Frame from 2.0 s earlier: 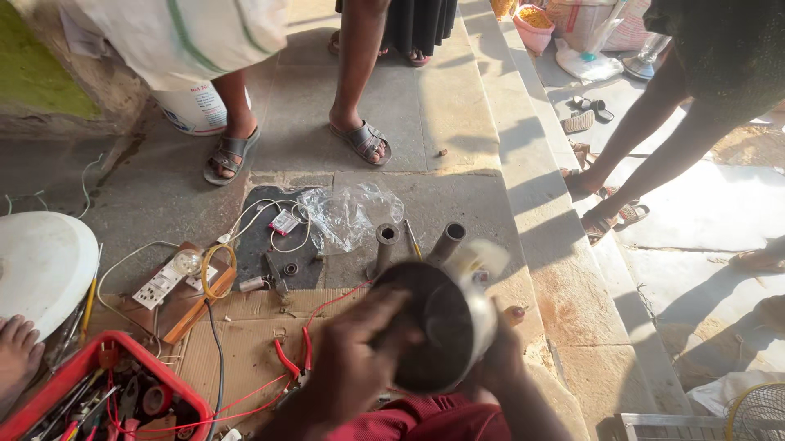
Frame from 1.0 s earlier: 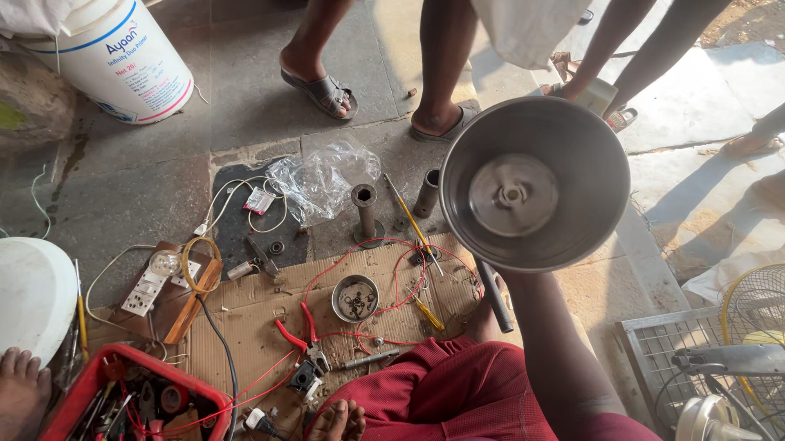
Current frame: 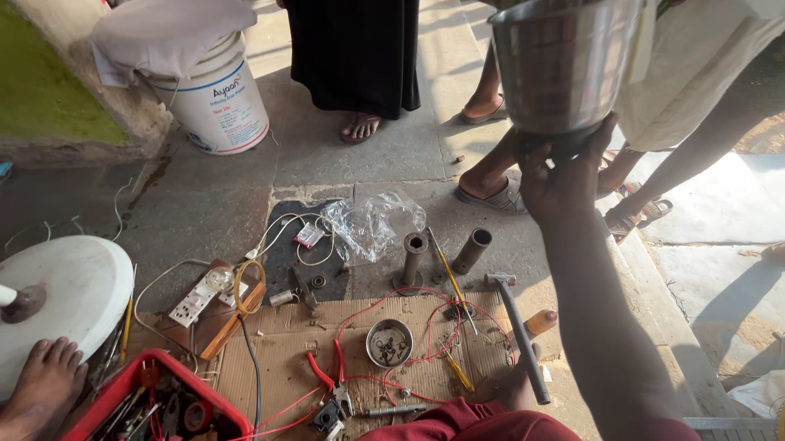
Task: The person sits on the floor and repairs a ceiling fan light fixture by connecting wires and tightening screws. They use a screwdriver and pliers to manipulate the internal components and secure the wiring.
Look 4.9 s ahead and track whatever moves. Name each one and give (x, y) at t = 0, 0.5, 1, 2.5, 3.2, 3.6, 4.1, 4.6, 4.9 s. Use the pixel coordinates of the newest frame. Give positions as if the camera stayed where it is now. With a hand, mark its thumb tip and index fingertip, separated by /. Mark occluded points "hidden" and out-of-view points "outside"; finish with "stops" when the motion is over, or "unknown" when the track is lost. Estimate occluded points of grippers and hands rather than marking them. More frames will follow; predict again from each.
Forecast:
left hand: (77, 376)/(75, 356) outside outside outside outside outside outside outside outside/(366, 440)

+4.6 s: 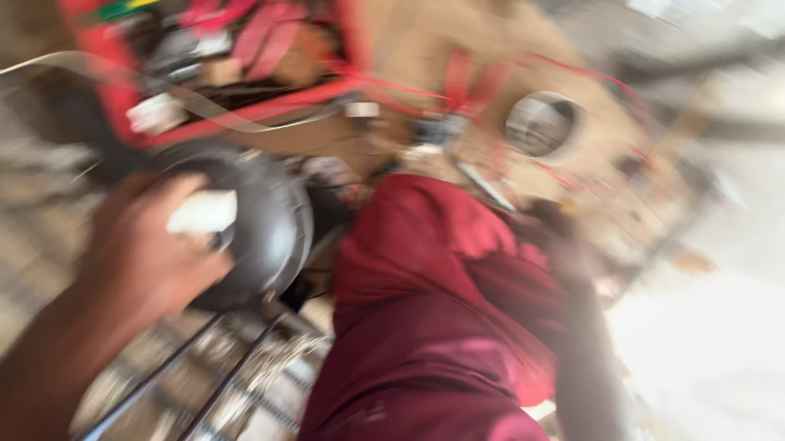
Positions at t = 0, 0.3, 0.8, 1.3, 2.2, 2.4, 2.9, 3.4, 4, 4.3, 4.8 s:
round black fan motor: (233, 227) (458, 227) (600, 276) (564, 334) (597, 262) (556, 244) (554, 242) (616, 239) (616, 239) (616, 239) (581, 239)
left hand: (222, 251)/(205, 180) (431, 234)/(463, 183) (573, 149)/(558, 152) (501, 180)/(496, 171) (515, 165)/(492, 177) (525, 184)/(505, 186) (502, 203)/(487, 157) (556, 256)/(568, 221) (555, 249)/(561, 240) (557, 195)/(558, 182) (565, 191)/(559, 175)
right hand: (538, 222)/(534, 201) (504, 288)/(484, 221) (583, 328)/(582, 297) (586, 300)/(580, 286) (583, 306)/(570, 287) (554, 280)/(540, 263) (571, 278)/(547, 258) (657, 295)/(643, 275) (653, 284)/(634, 268) (625, 294)/(619, 282) (620, 284)/(617, 273)

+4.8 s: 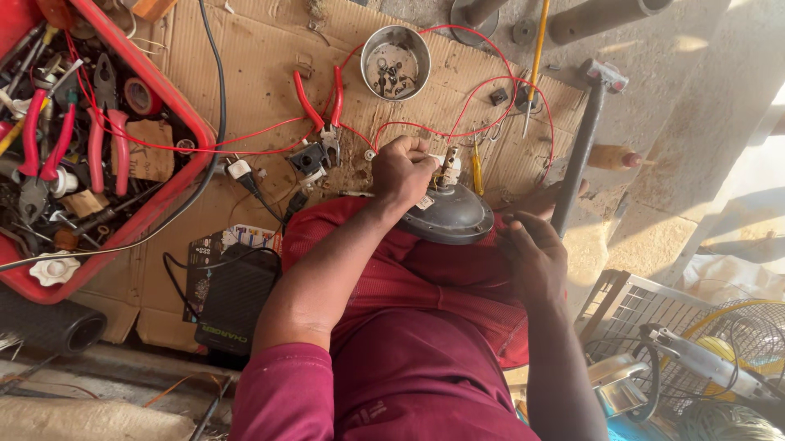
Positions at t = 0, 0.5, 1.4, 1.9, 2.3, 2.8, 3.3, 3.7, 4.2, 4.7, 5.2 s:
left hand: (435, 160)/(425, 148) (436, 163)/(426, 147) (436, 166)/(440, 157) (443, 168)/(437, 154) (454, 192)/(445, 155) (441, 175)/(436, 159) (443, 171)/(435, 154) (443, 175)/(433, 153) (443, 178)/(437, 155) (440, 178)/(436, 154) (447, 175)/(440, 151)
right hand: (518, 223)/(516, 211) (447, 183)/(450, 173) (451, 178)/(455, 167) (459, 180)/(454, 171) (453, 183)/(453, 169) (457, 181)/(459, 173) (462, 187)/(463, 179) (466, 175)/(471, 180) (472, 168)/(472, 156) (459, 192)/(461, 184) (471, 180)/(469, 166)

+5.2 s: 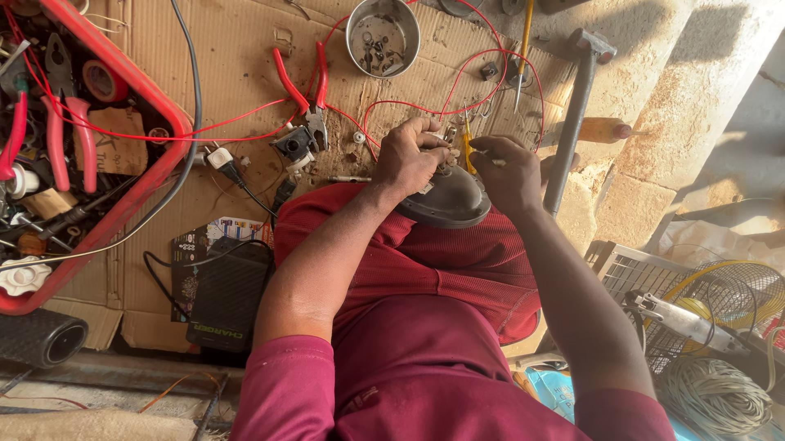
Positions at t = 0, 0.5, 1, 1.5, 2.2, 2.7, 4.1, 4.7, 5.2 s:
left hand: (446, 151)/(438, 126) (455, 159)/(449, 140) (456, 166)/(463, 152) (454, 167)/(457, 159) (458, 161)/(455, 156) (460, 164)/(456, 156) (456, 163)/(454, 154) (455, 160)/(456, 150) (453, 160)/(451, 154)
right hand: (472, 157)/(469, 141) (460, 154)/(462, 147) (464, 165)/(465, 157) (465, 157)/(461, 168) (506, 127)/(500, 152) (470, 148)/(475, 148) (468, 150)/(469, 144) (476, 154)/(467, 150) (464, 150)/(462, 143)

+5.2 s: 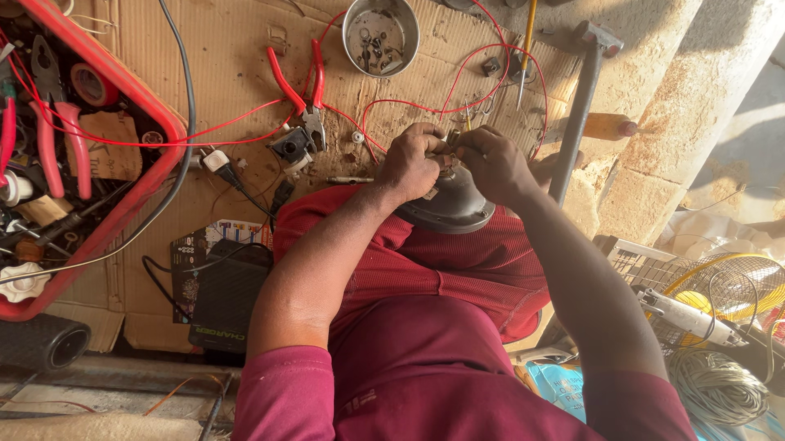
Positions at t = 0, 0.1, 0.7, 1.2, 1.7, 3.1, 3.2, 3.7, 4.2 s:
round black fan motor: (445, 200) (447, 198) (448, 201) (444, 199) (444, 207) (431, 207) (431, 198) stops
red-handled pliers: (309, 109) (309, 109) (309, 109) (309, 109) (309, 109) (309, 109) (309, 109) (298, 129) (274, 91)
left hand: (449, 159)/(447, 152) (449, 157)/(447, 151) (445, 150)/(456, 149) (456, 175)/(459, 155) (452, 174)/(454, 159) (435, 178)/(436, 161) (409, 157)/(409, 136) (330, 137)/(317, 137) (310, 91)/(300, 97)
right hand: (460, 149)/(457, 142) (461, 146)/(458, 137) (466, 169)/(467, 161) (467, 165)/(469, 163) (472, 161)/(470, 169) (458, 144)/(456, 170) (472, 140)/(463, 172) (517, 192)/(515, 198) (531, 193)/(529, 194)

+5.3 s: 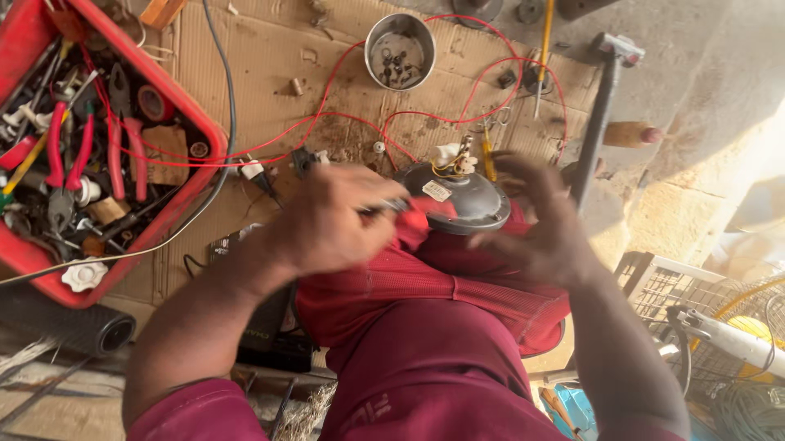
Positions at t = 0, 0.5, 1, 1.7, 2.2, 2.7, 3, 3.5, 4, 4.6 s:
red-handled pliers: (405, 211) (565, 228) (569, 210) (516, 182) (520, 187) (539, 213) (544, 201) (542, 203) (525, 192) (538, 191)
left hand: (389, 211)/(400, 194) (451, 180)/(451, 166) (452, 177)/(462, 162) (459, 179)/(464, 168) (462, 180)/(467, 166) (461, 183)/(465, 170) (449, 183)/(455, 172) (448, 181)/(454, 170) (458, 186)/(465, 175) (453, 169)/(449, 158)
right hand: (484, 246)/(509, 174) (554, 251)/(540, 270) (549, 235)/(553, 223) (523, 198)/(527, 189) (530, 198)/(531, 200) (562, 242)/(551, 242) (550, 222)/(553, 216) (551, 222)/(555, 216) (533, 212)/(534, 211) (553, 220)/(550, 212)

